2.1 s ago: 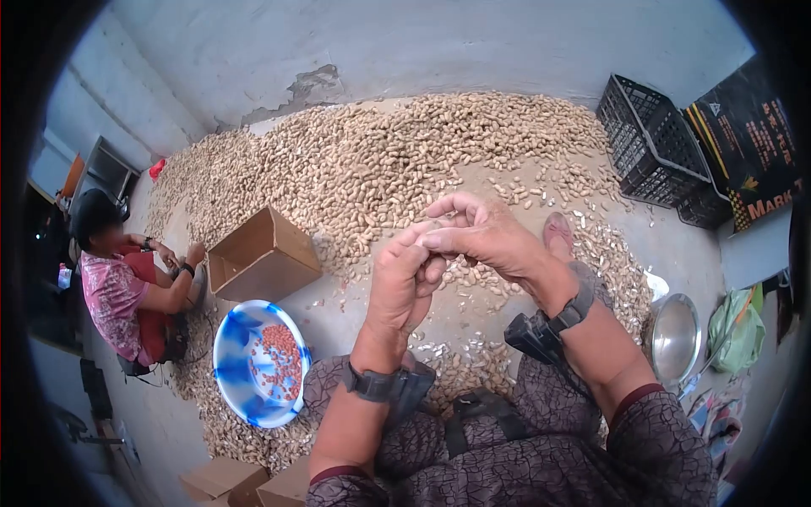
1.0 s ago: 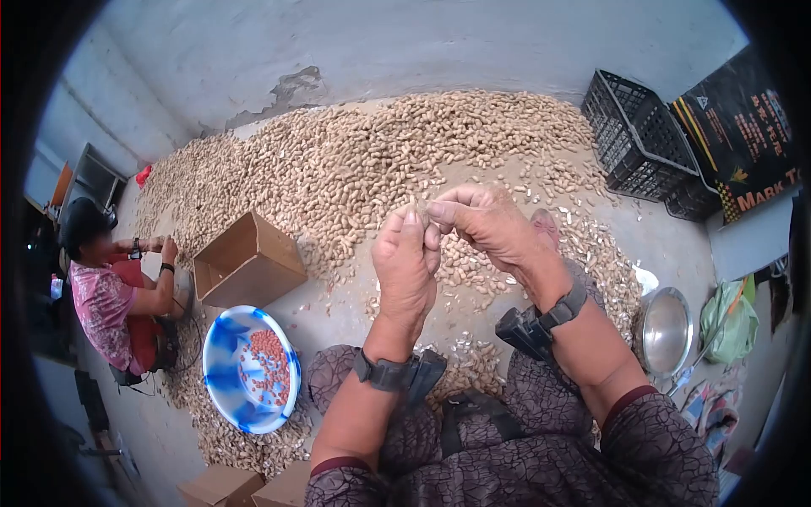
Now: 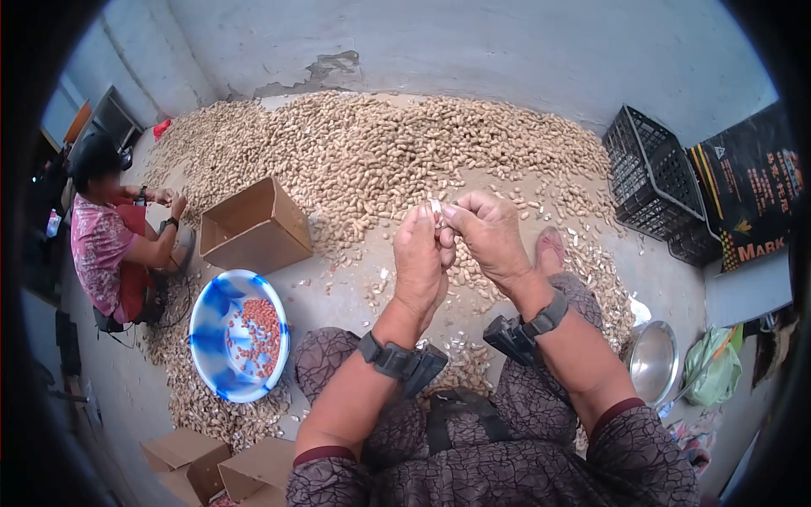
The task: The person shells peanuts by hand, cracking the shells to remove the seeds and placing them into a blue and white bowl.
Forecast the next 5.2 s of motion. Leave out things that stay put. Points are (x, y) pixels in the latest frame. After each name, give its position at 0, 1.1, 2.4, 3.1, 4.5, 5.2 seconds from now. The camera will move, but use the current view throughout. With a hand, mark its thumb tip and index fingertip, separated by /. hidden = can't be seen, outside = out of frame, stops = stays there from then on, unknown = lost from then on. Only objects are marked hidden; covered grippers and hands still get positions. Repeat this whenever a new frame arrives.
peanut pod: (437, 209) (434, 219) (440, 241) (440, 260) hidden hidden
left hand: (427, 206)/(441, 214) (427, 224)/(442, 227) (435, 238)/(444, 247) (440, 264)/(447, 266) (366, 287)/(371, 274) (439, 261)/(431, 260)
right hand: (448, 209)/(448, 221) (446, 222)/(445, 224) (451, 239)/(445, 246) (450, 252)/(450, 258) (406, 247)/(407, 269) (429, 214)/(417, 249)

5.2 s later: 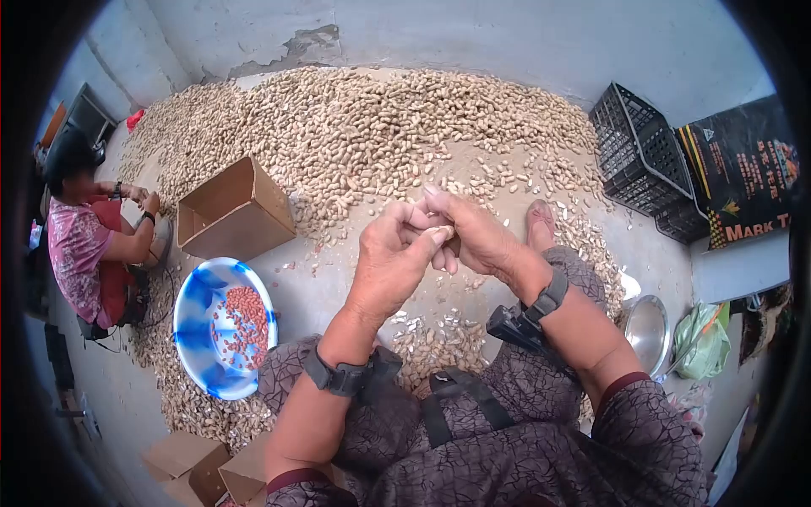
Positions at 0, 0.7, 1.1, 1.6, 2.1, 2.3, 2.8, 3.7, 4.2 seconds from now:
peanut pod: (445, 232) (436, 205) (441, 208) (435, 217) (430, 245) (433, 261) (473, 263) (485, 186) (485, 182)
left hand: (444, 236)/(436, 236) (435, 208)/(433, 209) (432, 201)/(438, 207) (423, 205)/(438, 216) (422, 216)/(443, 227) (428, 220)/(452, 233) (453, 232)/(475, 242) (479, 196)/(483, 181) (472, 191)/(477, 167)
right hand: (433, 185)/(418, 224) (446, 202)/(443, 211) (454, 204)/(452, 213) (448, 223)/(447, 226) (454, 264)/(455, 263) (456, 271)/(443, 258) (486, 260)/(474, 263) (499, 169)/(488, 175) (506, 157)/(494, 172)

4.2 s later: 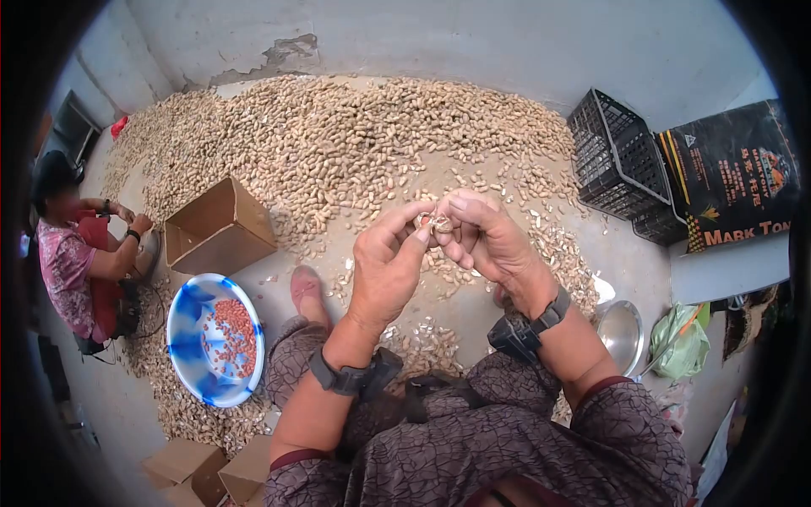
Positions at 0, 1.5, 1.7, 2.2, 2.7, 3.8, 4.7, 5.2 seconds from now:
peanut pod: (438, 224) (448, 231) (452, 225) (447, 239) hidden hidden hidden hidden
left hand: (427, 232)/(433, 208) (435, 227)/(442, 232) (442, 231)/(446, 237) (434, 227)/(436, 234) (426, 235)/(435, 242) (405, 246)/(420, 229) (444, 252)/(444, 248) (436, 250)/(437, 245)
right hand: (456, 203)/(445, 217) (456, 227)/(452, 233) (456, 234)/(453, 238) (452, 232)/(451, 240) (448, 243)/(447, 248) (453, 240)/(443, 230) (459, 249)/(452, 241) (458, 252)/(453, 248)

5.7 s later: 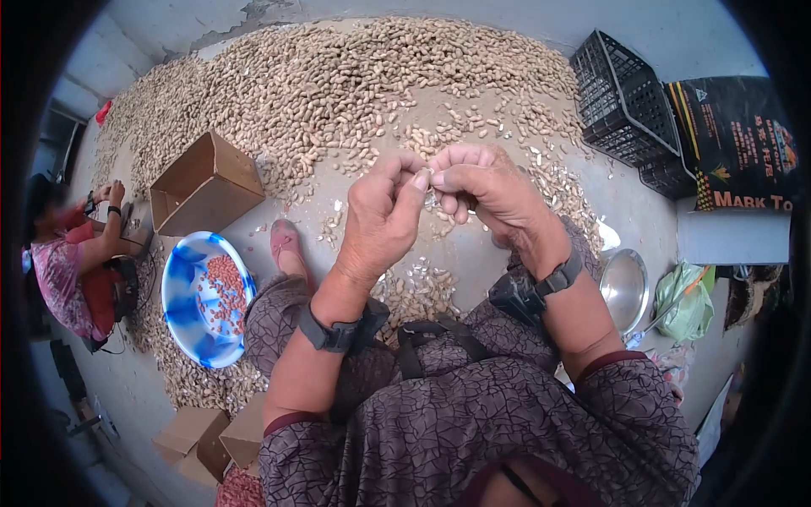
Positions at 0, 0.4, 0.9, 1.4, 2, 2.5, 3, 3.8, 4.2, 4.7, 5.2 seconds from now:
peanut pod: (428, 175) (425, 185) (407, 197) (412, 187) (399, 182) (387, 183) (372, 200) hidden hidden hidden hidden
handful of red peanut kernels: hidden hidden hidden hidden hidden hidden hidden (300, 222) (222, 231) (202, 253) (195, 260)
left hand: (420, 178)/(420, 171) (416, 188)/(417, 187) (395, 179)/(405, 189) (399, 167)/(408, 175) (389, 177)/(402, 185) (377, 184)/(394, 183) (362, 204)/(390, 183) (294, 202)/(309, 211) (215, 202)/(229, 196) (195, 220)/(210, 214) (192, 235)/(204, 234)
right hand: (438, 174)/(434, 182) (421, 186)/(430, 193) (413, 203)/(415, 211) (417, 183)/(410, 184) (408, 181)/(400, 178) (397, 191)/(383, 182) (384, 206)/(361, 198) (372, 207)/(380, 205) (382, 196)/(384, 195) (362, 215)/(353, 203) (352, 229)/(338, 224)

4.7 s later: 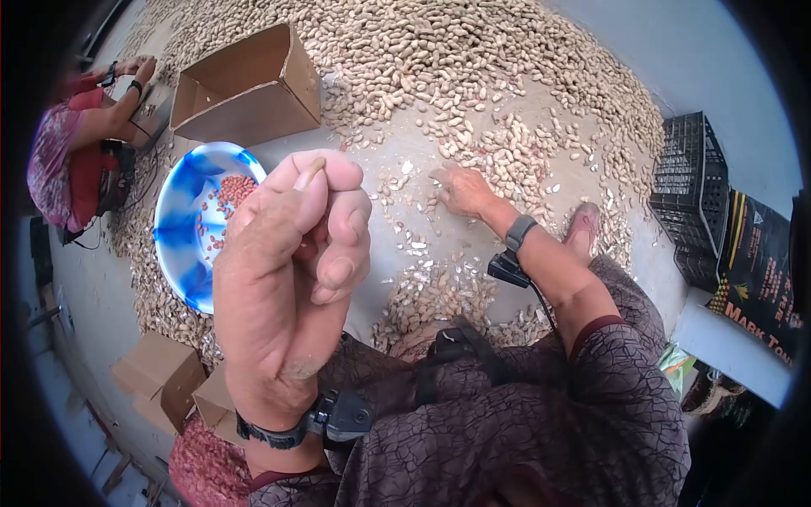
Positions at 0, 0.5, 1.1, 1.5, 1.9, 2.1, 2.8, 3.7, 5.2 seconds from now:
handful of red peanut kernels: (305, 248) (278, 251) (330, 253) hidden hidden hidden hidden hidden hidden
handful of peanut pods: hidden hidden (429, 210) (466, 204) (496, 199) (507, 206) (480, 211) hidden (657, 291)
peanut pod: hidden hidden hidden hidden hidden hidden hidden (572, 226) (642, 256)
left hand: (304, 169)/(344, 170) (275, 192)/(300, 194) (323, 193)/(345, 202) (366, 188)/(382, 200) (371, 188)/(383, 199) (380, 190)/(392, 205) (420, 185)/(434, 195) (578, 209)/(566, 218) (634, 255)/(633, 253)
right hand: (442, 194)/(435, 176) (416, 200)/(401, 188) (427, 200)/(422, 205) (479, 190)/(485, 184) (496, 184)/(492, 189) (512, 190)/(506, 194) (480, 200)/(477, 205) (578, 240)/(582, 233) (662, 261)/(651, 254)

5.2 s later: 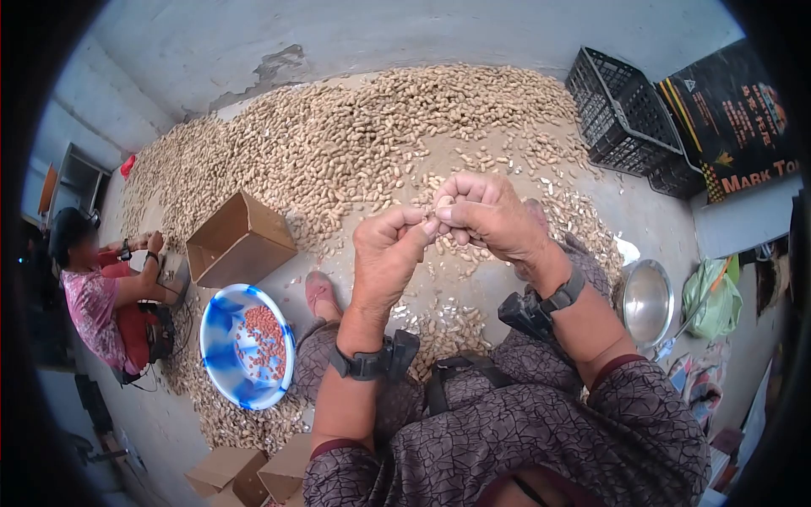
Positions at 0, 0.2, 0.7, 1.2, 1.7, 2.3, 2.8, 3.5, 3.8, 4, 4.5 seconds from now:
peanut pod: (437, 221) (439, 218) (440, 221) (436, 273) hidden hidden hidden hidden hidden hidden hidden
peanut pod: hidden hidden hidden hidden (461, 247) (433, 225) (432, 229) (424, 237) (426, 238) (425, 236) hidden
left hand: (434, 224)/(438, 223) (437, 222)/(436, 215) (436, 223)/(434, 218) (420, 266)/(420, 270) (441, 244)/(449, 230) (435, 231)/(426, 227) (431, 239)/(431, 235) (417, 225)/(427, 239) (422, 238)/(430, 240) (424, 241)/(436, 238) (422, 249)/(434, 249)
right hand: (444, 212)/(442, 214) (449, 206)/(445, 208) (451, 214)/(449, 211) (445, 253)/(446, 259) (441, 190)/(432, 234) (440, 212)/(437, 215) (438, 219)/(442, 221) (426, 242)/(432, 235) (436, 231)/(441, 227) (433, 234)/(432, 233) (425, 258)/(419, 254)

